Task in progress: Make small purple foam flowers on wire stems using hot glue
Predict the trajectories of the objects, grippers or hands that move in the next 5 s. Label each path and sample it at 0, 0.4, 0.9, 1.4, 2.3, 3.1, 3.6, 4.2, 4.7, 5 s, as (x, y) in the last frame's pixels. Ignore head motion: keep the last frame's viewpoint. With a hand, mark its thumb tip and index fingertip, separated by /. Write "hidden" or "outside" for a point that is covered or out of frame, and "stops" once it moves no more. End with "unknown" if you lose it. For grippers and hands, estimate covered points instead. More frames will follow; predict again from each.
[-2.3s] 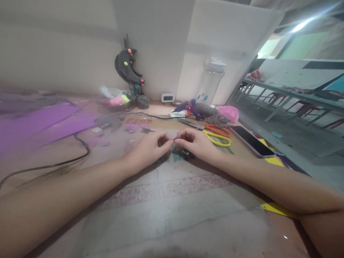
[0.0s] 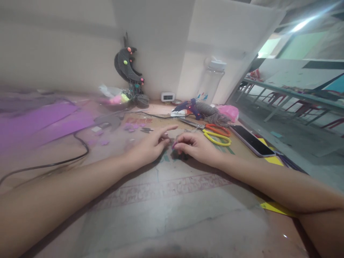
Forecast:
small purple foam flower on a thin gray strand: (175, 146) (173, 147) (175, 136) stops
left hand: (171, 140)/(177, 132) (173, 138)/(174, 141) (173, 137)/(171, 141) (173, 137)/(169, 142) (171, 135)/(169, 140) (172, 135)/(169, 141) (171, 134)/(168, 140) (171, 134)/(167, 139) (173, 136)/(169, 141) (175, 136)/(174, 140)
right hand: (174, 145)/(176, 150) (173, 148)/(175, 152) (175, 138)/(179, 144) (178, 137)/(175, 137) (178, 140)/(174, 143) (180, 133)/(176, 138) (177, 136)/(174, 138) (177, 136)/(174, 138) (177, 134)/(175, 139) (177, 135)/(175, 141)

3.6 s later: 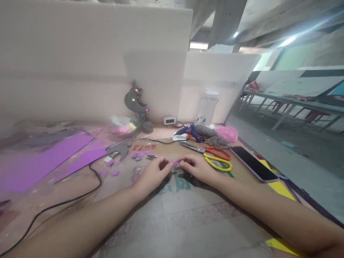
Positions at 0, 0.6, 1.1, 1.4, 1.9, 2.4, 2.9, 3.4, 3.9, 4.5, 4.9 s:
small purple foam flower on a thin gray strand: (175, 164) (175, 163) (176, 164) (177, 163) (176, 164) (172, 161) (173, 161) (172, 161) (170, 160) (168, 158) (168, 158)
blue hot glue gun: (188, 131) (188, 131) (188, 131) (188, 131) (188, 131) (188, 131) (188, 131) (202, 130) (201, 159) (198, 162) (197, 162)
left hand: (173, 163)/(171, 168) (173, 163)/(170, 167) (175, 165)/(172, 169) (177, 165)/(176, 168) (174, 166)/(173, 172) (171, 161)/(169, 166) (173, 161)/(170, 167) (172, 160)/(168, 167) (171, 161)/(167, 167) (168, 158)/(166, 164) (168, 158)/(166, 164)
right hand: (179, 163)/(176, 164) (179, 164)/(176, 165) (179, 162)/(177, 166) (179, 163)/(178, 168) (182, 157)/(182, 161) (201, 138)/(199, 135) (191, 136)/(192, 132) (196, 136)/(196, 138) (193, 164)/(197, 164) (190, 167)/(196, 167) (190, 168)/(197, 167)

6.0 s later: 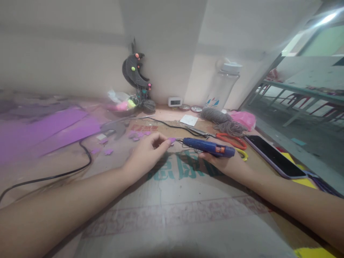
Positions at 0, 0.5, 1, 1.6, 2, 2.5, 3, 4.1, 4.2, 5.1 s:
blue hot glue gun: (207, 147) (208, 147) (207, 149) (206, 150) (206, 148) (210, 146) (209, 114) (202, 114) stops
right hand: (199, 152)/(204, 154) (199, 153)/(204, 153) (198, 154)/(206, 155) (198, 155)/(206, 156) (197, 153)/(206, 155) (199, 152)/(206, 152) (204, 120)/(206, 119) unknown

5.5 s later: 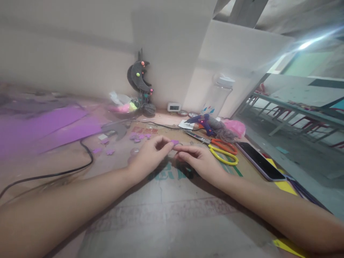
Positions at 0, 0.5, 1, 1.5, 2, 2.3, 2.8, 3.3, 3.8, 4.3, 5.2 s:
small purple foam flower on a thin gray strand: (175, 143) (177, 146) (180, 149) (175, 161) (178, 154) (179, 151) stops
left hand: (175, 143)/(173, 149) (177, 147)/(174, 154) (177, 153)/(179, 155) (177, 151)/(176, 156) (175, 146)/(175, 152) (177, 148)/(173, 157) (179, 153)/(176, 153) (180, 153)/(175, 159) (179, 151)/(174, 159) (180, 154)/(173, 160) (180, 154)/(175, 157)
right hand: (178, 154)/(171, 149) (180, 151)/(177, 155) (180, 150)/(180, 155) (176, 161)/(178, 166) (181, 153)/(181, 158) (181, 152)/(181, 156) (180, 152)/(180, 156) stops

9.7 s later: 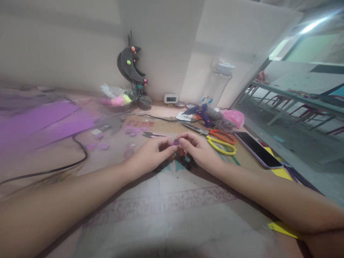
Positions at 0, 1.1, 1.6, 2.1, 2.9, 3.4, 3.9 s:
left hand: (178, 147)/(173, 156) (175, 144)/(172, 150) (176, 141)/(174, 147) (174, 142)/(176, 145) (175, 141)/(171, 146) stops

